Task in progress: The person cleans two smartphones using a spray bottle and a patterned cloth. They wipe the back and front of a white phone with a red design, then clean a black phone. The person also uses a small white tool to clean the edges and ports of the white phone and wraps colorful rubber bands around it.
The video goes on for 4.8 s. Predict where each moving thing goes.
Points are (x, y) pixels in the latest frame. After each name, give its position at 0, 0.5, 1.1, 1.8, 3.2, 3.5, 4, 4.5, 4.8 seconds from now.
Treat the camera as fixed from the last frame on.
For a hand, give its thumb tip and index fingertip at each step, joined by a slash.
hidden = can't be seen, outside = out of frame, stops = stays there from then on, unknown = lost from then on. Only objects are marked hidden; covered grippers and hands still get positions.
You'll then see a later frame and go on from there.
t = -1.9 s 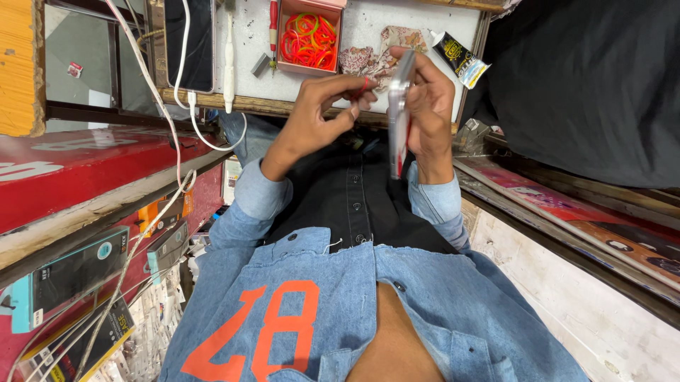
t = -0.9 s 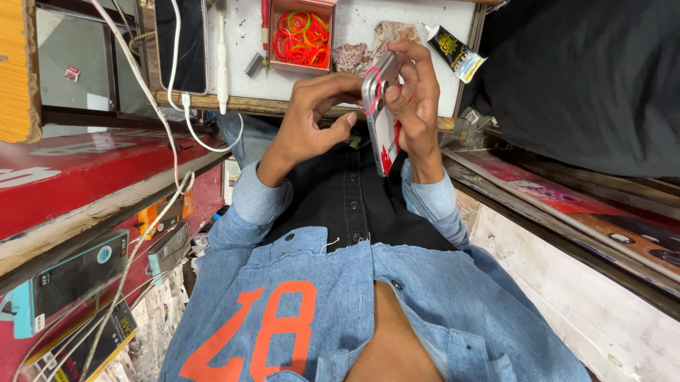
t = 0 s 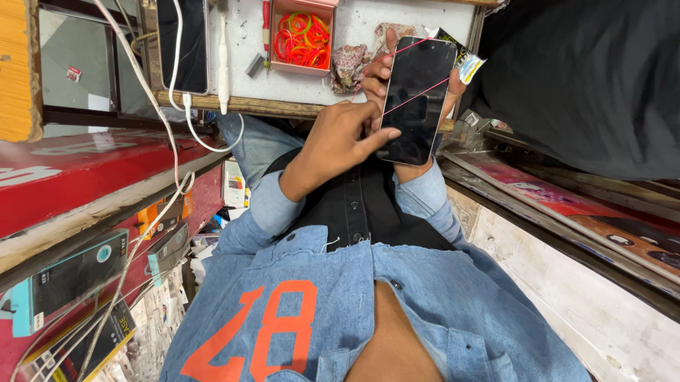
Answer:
white smartphone with red design: (415, 101) (419, 97) (410, 88) (417, 92) (412, 77) (413, 78) (404, 88) (419, 93) (439, 85)
pink rubber band: (414, 97) (419, 97) (402, 90) (421, 63) (418, 40) (425, 38) (404, 78) (416, 86) (438, 79)
left hand: (398, 137)/(374, 130) (398, 154)/(382, 123) (384, 137)/(364, 124) (398, 157)/(386, 133) (394, 145)/(380, 132) (397, 149)/(387, 133) (391, 168)/(379, 159) (393, 157)/(375, 152) (392, 154)/(391, 144)
right hand: (460, 70)/(387, 33) (464, 70)/(414, 23) (422, 68)/(416, 55) (434, 81)/(404, 40) (391, 76)/(423, 33) (399, 72)/(414, 41) (429, 80)/(372, 36) (451, 88)/(386, 35) (484, 63)/(420, 24)

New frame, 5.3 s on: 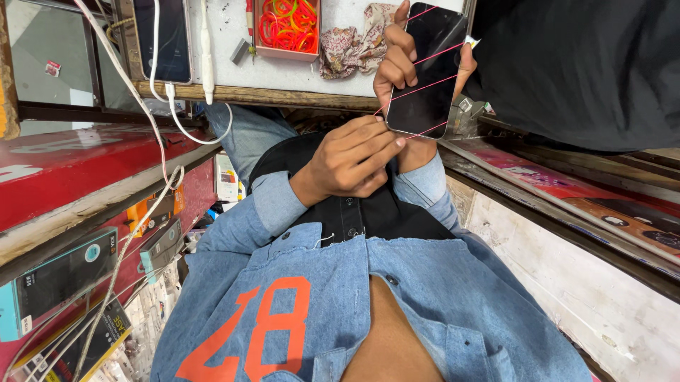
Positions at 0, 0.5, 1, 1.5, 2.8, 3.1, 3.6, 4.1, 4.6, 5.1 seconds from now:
white smartphone with red design: (427, 71) (428, 74) (409, 59) (429, 65) (432, 43) (446, 43) (445, 45) stops
pink rubber band: (429, 66) (433, 62) (411, 50) (431, 51) (440, 18) (463, 23) (463, 28) (461, 25) (462, 25) (448, 30)
green rubber band: hidden hidden hidden hidden (328, 56) (368, 69) (362, 64) (348, 62) (348, 60) (340, 62)
left hand: (381, 160)/(400, 138) (370, 149)/(376, 140) (362, 120)/(372, 100) (285, 28)/(277, 12) (332, 69)/(331, 46) (360, 92)/(367, 73) (355, 86)/(362, 73) (362, 91)/(362, 71) (359, 90)/(364, 65) (360, 86)/(361, 70)
right hand: (470, 38)/(404, 9) (474, 38)/(402, 13) (465, 38)/(392, 13) (471, 50)/(409, 39) (406, 74)/(438, 10) (414, 78)/(464, 14) (407, 80)/(471, 18) (404, 78)/(465, 18) (406, 77)/(470, 15) (408, 76)/(461, 14)

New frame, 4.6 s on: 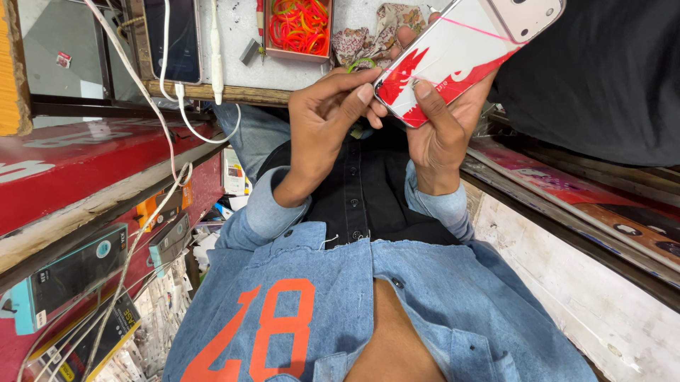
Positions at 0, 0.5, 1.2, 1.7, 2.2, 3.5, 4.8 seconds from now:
white smartphone with red design: (459, 51) (455, 52) (432, 86) (408, 92) (404, 116) (382, 119) (383, 99)
pink rubber band: (478, 31) (464, 36) (433, 82) (409, 91) (406, 118) hidden (394, 116)
green rubber band: (359, 65) (352, 66) (366, 79) (355, 72) (353, 99) (342, 90) (365, 97)
left hand: (370, 96)/(376, 70) (371, 91)/(372, 74) (355, 78)/(359, 81) (341, 66)/(347, 82) (333, 68)/(332, 97) (341, 115)/(346, 82) (360, 140)/(376, 88)
right hand: (418, 83)/(487, 20) (421, 83)/(477, 20) (486, 83)/(414, 55) (413, 92)/(383, 68) (403, 131)/(380, 103) (364, 129)/(364, 87) (366, 128)/(361, 77)

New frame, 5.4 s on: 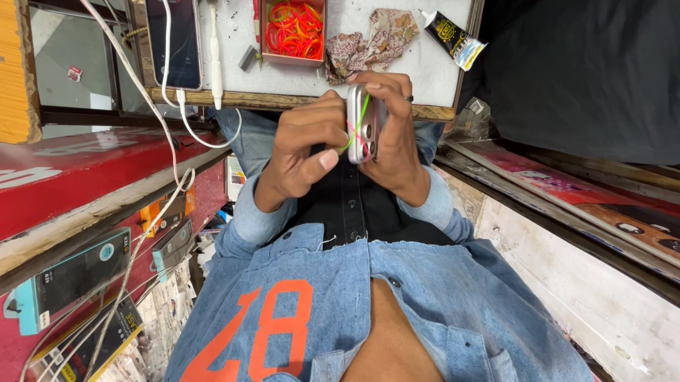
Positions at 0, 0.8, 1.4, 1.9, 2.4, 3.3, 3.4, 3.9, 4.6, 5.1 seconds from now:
white smartphone with red design: (361, 123) (363, 110) (389, 72) (389, 89) (387, 87) (395, 74) (389, 69) (395, 68) (397, 83) (399, 68)
pink rubber band: (360, 141) (366, 81) (403, 40) (401, 52) (400, 71) (396, 72) (391, 69) (403, 64) (407, 70) (404, 63)
green rubber band: (358, 122) (369, 67) (422, 60) (399, 75) (392, 69) (383, 55) (373, 54) (385, 68) (371, 94) (373, 79)
left hand: (338, 161)/(337, 150) (360, 104)/(336, 100) (382, 126)/(377, 98) (374, 130)/(363, 108) (375, 107)/(347, 102) (344, 99)/(341, 98) (356, 110)/(349, 102) (380, 128)/(368, 114) (367, 121)/(352, 114) (365, 117)/(360, 104)
right hand: (335, 129)/(374, 84) (357, 114)/(362, 68) (391, 75)/(412, 45) (393, 115)/(378, 34) (404, 84)/(380, 60) (386, 75)/(373, 49) (374, 69)/(363, 44) (389, 68)/(375, 40) (389, 89)/(377, 50) (376, 70)/(378, 26)

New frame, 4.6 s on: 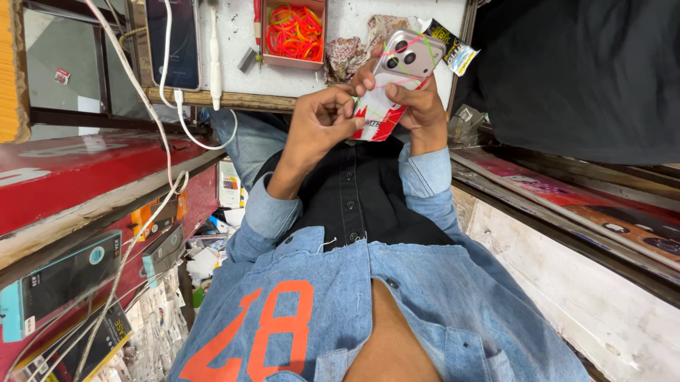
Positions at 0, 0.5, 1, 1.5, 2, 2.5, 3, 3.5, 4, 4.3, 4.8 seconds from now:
white smartphone with red design: (392, 85) (394, 70) (403, 71) (405, 67) (405, 67) (385, 55) (401, 51) (395, 49) (386, 49) (382, 56) (378, 52)
pink rubber band: (402, 72) (399, 65) (411, 66) (414, 60) (403, 55) (385, 44) (401, 43) (395, 39) (385, 45) (382, 52) (380, 46)
green rubber band: (367, 95) (369, 81) (361, 84) (418, 56) (409, 64) (389, 46) (395, 60) (391, 56) (382, 59) (376, 66) (378, 69)
left hand: (362, 122)/(347, 115) (360, 118)/(356, 105) (344, 116)/(351, 107) (338, 114)/(351, 84) (355, 105)/(356, 86) (357, 103)/(359, 87) (357, 111)/(359, 108) (280, 68)/(280, 66) (275, 19)/(270, 10) (276, 25)/(271, 17) (288, 18)/(281, 15)
right hand: (384, 91)/(373, 52) (372, 72)/(373, 29) (388, 69)/(398, 24) (391, 58)/(400, 23) (417, 53)/(403, 16) (415, 38)/(417, 6) (443, 32)/(381, 16) (435, 31)/(379, 11) (421, 33)/(372, 14) (415, 37)/(368, 21) (412, 37)/(363, 20)

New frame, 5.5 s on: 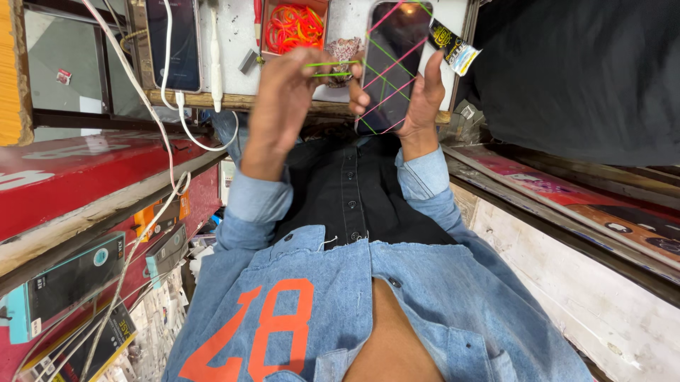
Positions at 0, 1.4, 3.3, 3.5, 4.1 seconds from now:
white smartphone with red design: (393, 68) (352, 84) (433, 30) (473, 18) (458, 19)
pink rubber band: (393, 66) (356, 82) (431, 21) (464, 26) (452, 17)
green rubber band: (387, 82) (347, 86) (453, 28) hidden hidden
green rubber band: (331, 69) (313, 50) (411, 81) (371, 124) (348, 66)
left hand: (299, 50)/(315, 57) (351, 118)/(321, 28) (344, 118)/(366, 143) (314, 179)/(310, 190) (289, 83)/(299, 30)
right hand: (443, 60)/(368, 42) (356, 103)/(359, 45) (471, 5)/outside outside (491, 15)/outside

